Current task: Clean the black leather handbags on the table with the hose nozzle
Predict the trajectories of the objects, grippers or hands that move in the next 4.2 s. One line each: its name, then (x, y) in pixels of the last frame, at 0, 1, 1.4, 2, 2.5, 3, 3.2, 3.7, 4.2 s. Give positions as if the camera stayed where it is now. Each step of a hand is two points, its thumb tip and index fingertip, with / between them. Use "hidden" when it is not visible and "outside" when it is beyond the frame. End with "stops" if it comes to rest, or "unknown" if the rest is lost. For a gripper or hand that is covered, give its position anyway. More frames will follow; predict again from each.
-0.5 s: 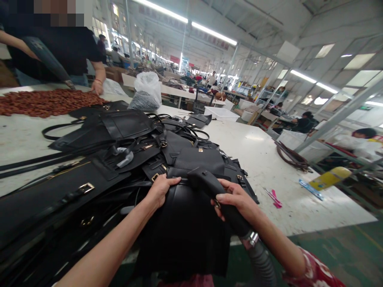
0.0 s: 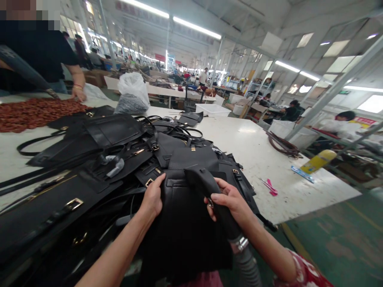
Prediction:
black hose nozzle: (211, 190) (198, 184) (198, 209) (184, 185) (252, 211) (253, 191) (242, 183) (254, 196) (247, 208)
black leather handbag: (187, 206) (187, 206) (191, 213) (200, 194) (197, 206) (195, 203) (195, 202) (195, 204) (200, 208)
left hand: (167, 176)/(170, 174) (170, 182)/(172, 180) (168, 187)/(168, 183) (170, 189)/(167, 173) (181, 191)/(171, 177) (181, 191)/(168, 175) (181, 190)/(170, 171) (181, 194)/(161, 177) (171, 213)/(165, 203)
right hand: (211, 199)/(206, 182) (195, 197)/(196, 173) (200, 227)/(193, 197) (179, 204)/(181, 174) (257, 222)/(245, 197) (256, 195)/(248, 184) (246, 184)/(240, 181) (257, 203)/(248, 185) (253, 224)/(243, 198)

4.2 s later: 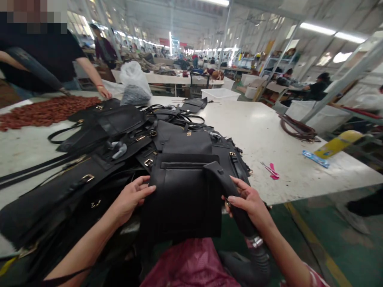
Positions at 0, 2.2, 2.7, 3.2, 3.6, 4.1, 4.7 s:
black hose nozzle: (226, 185) hidden hidden (241, 210) (218, 194) (214, 167) (223, 187)
black leather handbag: (186, 185) (181, 183) (143, 96) (157, 173) (151, 175) (148, 175) (147, 177)
left hand: (156, 187)/(155, 180) (162, 167)/(160, 164) (156, 53)/(151, 49) (174, 192)/(186, 177) (171, 195)/(184, 181) (173, 192)/(182, 179) (175, 186)/(187, 176)

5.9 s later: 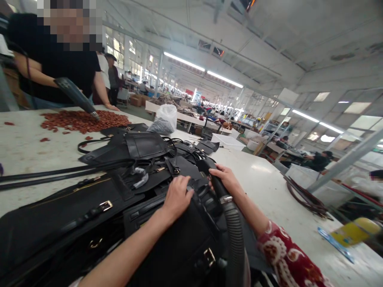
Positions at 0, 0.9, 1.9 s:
black hose nozzle: (214, 175) (202, 179) (145, 262)
black leather handbag: (174, 243) (177, 234) (182, 253)
left hand: (193, 195)/(193, 183) (192, 184)/(194, 181) (121, 242)/(127, 240)
right hand: (209, 172)/(208, 167) (203, 180)/(201, 174) (143, 284)/(141, 242)

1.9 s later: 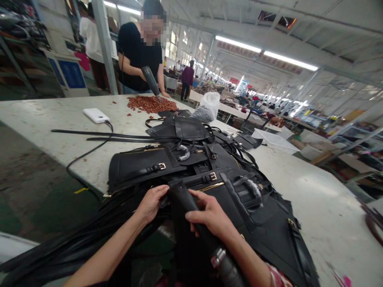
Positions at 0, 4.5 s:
black leather handbag: (212, 215) (258, 132)
left hand: (171, 188)/(174, 189) (264, 113)/(259, 113)

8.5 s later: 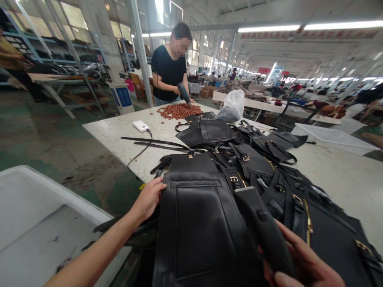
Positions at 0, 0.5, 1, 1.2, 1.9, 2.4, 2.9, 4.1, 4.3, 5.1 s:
black hose nozzle: hidden (227, 232) outside outside (278, 279) (234, 192) (234, 187) (183, 201) (207, 203) (221, 208)
black leather handbag: (200, 219) (197, 224) (204, 224) (202, 228) (214, 230) (207, 224) (202, 222) (204, 216) (193, 221) (190, 228)
left hand: (170, 189)/(174, 180) (171, 185)/(172, 184) (172, 179)/(175, 177) (181, 189)/(181, 180) (195, 218)/(190, 203) (191, 217)/(187, 203) (179, 203)/(176, 192) (178, 207)/(177, 195) (174, 217)/(179, 213) unknown

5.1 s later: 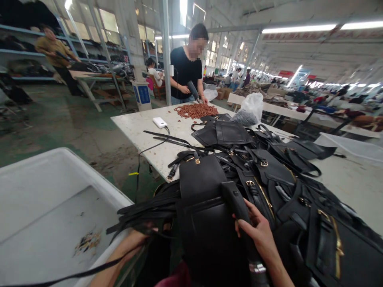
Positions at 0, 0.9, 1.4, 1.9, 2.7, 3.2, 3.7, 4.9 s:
black hose nozzle: (238, 207) (236, 205) (236, 207) (237, 204) (246, 205) (262, 197) outside (336, 194)
black leather handbag: (209, 223) (209, 223) (209, 223) (209, 223) (207, 220) (232, 169) (275, 81) (252, 182)
right hand: (238, 219)/(241, 199) (238, 218)/(241, 201) (237, 218)/(240, 200) (237, 217)/(240, 196) (248, 212)/(242, 197) (263, 206)/(262, 188) outside (334, 186)/(328, 188)

